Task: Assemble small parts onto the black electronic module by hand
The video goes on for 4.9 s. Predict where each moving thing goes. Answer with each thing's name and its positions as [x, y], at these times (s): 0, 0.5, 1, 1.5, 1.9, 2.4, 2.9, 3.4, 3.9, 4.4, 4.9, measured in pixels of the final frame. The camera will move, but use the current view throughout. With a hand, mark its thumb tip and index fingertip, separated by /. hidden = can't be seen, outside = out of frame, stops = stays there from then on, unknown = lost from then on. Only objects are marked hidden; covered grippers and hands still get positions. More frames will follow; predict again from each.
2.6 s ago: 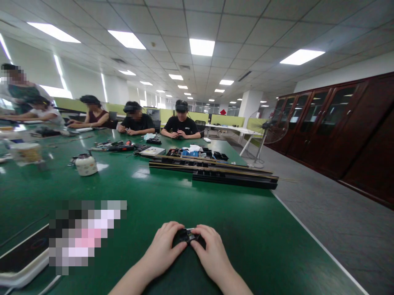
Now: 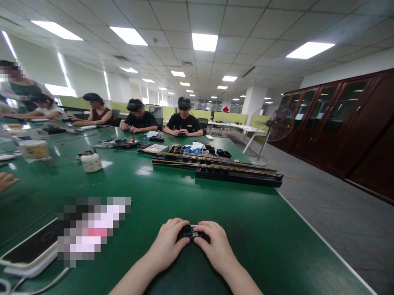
small black and metal part: [195, 231] [195, 233] [193, 225] [194, 227] [195, 226] [195, 228] [197, 227] [197, 231] [198, 230] [207, 220] [232, 211]
left hand: [187, 239]/[191, 225] [186, 242]/[190, 228] [193, 232]/[190, 218] [195, 232]/[192, 223] [194, 233]/[192, 224] [193, 232]/[193, 225] [194, 234]/[193, 225] [195, 239]/[194, 225] [194, 236]/[193, 223] [191, 233]/[190, 218] [191, 233]/[189, 218]
right hand: [196, 238]/[193, 231] [199, 242]/[196, 226] [201, 231]/[196, 227] [203, 227]/[196, 229] [203, 228]/[197, 221] [204, 227]/[194, 227] [205, 226]/[200, 219] [199, 236]/[196, 228] [199, 235]/[195, 229] [209, 223]/[207, 215] [231, 212]/[234, 205]

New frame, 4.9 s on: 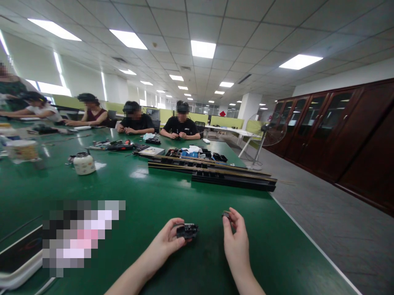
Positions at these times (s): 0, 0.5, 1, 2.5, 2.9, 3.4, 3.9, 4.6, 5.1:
small black and metal part: [227, 216] [196, 231] [191, 238] [193, 228] [193, 227] [193, 230] [192, 228] [195, 233] [207, 223]
left hand: [185, 238]/[184, 223] [186, 241]/[185, 225] [187, 243]/[187, 227] [184, 233]/[186, 224] [183, 230]/[185, 225] [186, 233]/[186, 224] [187, 236]/[185, 220] [188, 239]/[185, 223] [187, 235]/[184, 222]
right hand: [226, 216]/[228, 210] [197, 236]/[196, 228] [193, 245]/[190, 237] [198, 233]/[198, 224] [199, 232]/[198, 225] [198, 232]/[198, 225] [197, 235]/[198, 223] [196, 239]/[193, 232] [207, 228]/[205, 218]

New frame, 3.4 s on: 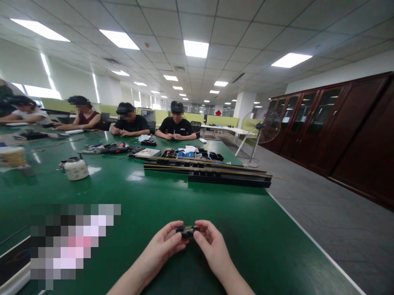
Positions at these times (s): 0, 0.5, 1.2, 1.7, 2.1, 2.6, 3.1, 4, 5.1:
small black and metal part: [190, 230] [189, 228] [192, 233] [203, 223] [212, 217] [219, 215] [199, 228] [190, 240] [189, 234]
left hand: [182, 233]/[183, 224] [184, 237]/[181, 221] [184, 239]/[182, 224] [184, 236]/[180, 223] [183, 236]/[181, 222] [183, 236]/[181, 222] [183, 235]/[181, 222] [186, 242]/[184, 229] [178, 240]/[180, 226]
right hand: [195, 232]/[195, 225] [193, 235]/[194, 223] [193, 239]/[190, 232] [203, 228]/[202, 218] [212, 219]/[212, 211] [217, 218]/[218, 208] [200, 231]/[199, 223] [191, 246]/[187, 239] [193, 243]/[192, 226]

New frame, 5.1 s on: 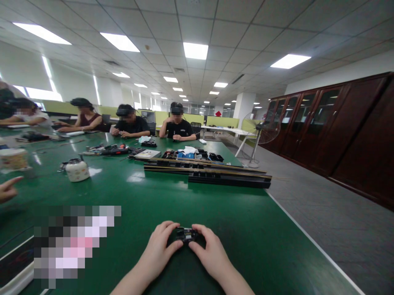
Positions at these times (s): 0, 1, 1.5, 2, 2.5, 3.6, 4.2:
small black and metal part: [188, 234] [188, 233] [188, 234] [188, 233] [188, 233] [190, 238] [198, 230]
right hand: [193, 243]/[191, 227] [196, 239]/[191, 228] [197, 239]/[191, 228] [198, 240]/[191, 228] [198, 238]/[192, 227] [192, 244]/[188, 235] [199, 233]/[195, 225]

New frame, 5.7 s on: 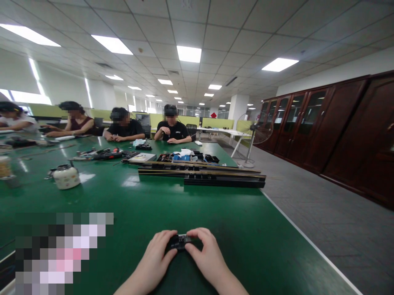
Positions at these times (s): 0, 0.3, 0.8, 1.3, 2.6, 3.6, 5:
small black and metal part: [187, 239] [185, 241] [184, 243] [184, 238] [184, 242] [184, 242] [195, 230]
left hand: [173, 248]/[179, 234] [174, 250]/[180, 235] [174, 248]/[180, 234] [174, 244]/[178, 232] [177, 248]/[179, 243] [175, 253]/[179, 239] [174, 251]/[179, 234]
right hand: [191, 244]/[187, 236] [185, 248]/[182, 239] [187, 253]/[181, 239] [191, 244]/[187, 231] [191, 242]/[186, 237] [190, 249]/[184, 235] [196, 233]/[195, 226]

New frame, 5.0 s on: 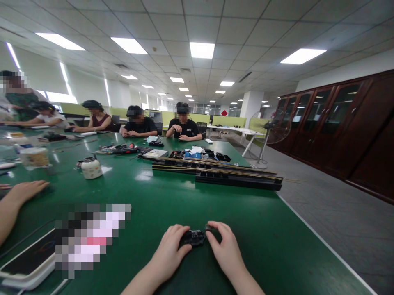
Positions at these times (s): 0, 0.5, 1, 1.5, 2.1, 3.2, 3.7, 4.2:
small black and metal part: [209, 228] [196, 238] [197, 235] [197, 233] [197, 234] [197, 234] [197, 235] [197, 237]
left hand: [188, 246]/[192, 230] [188, 246]/[192, 232] [187, 241]/[192, 227] [187, 237]/[191, 227] [188, 242]/[192, 230] [188, 241]/[192, 230] [187, 242]/[191, 229] [191, 245]/[192, 233]
right hand: [210, 231]/[208, 223] [199, 247]/[195, 238] [204, 240]/[200, 228] [204, 237]/[201, 227] [205, 237]/[201, 230] [205, 237]/[200, 232] [205, 239]/[200, 227] [200, 244]/[196, 235]

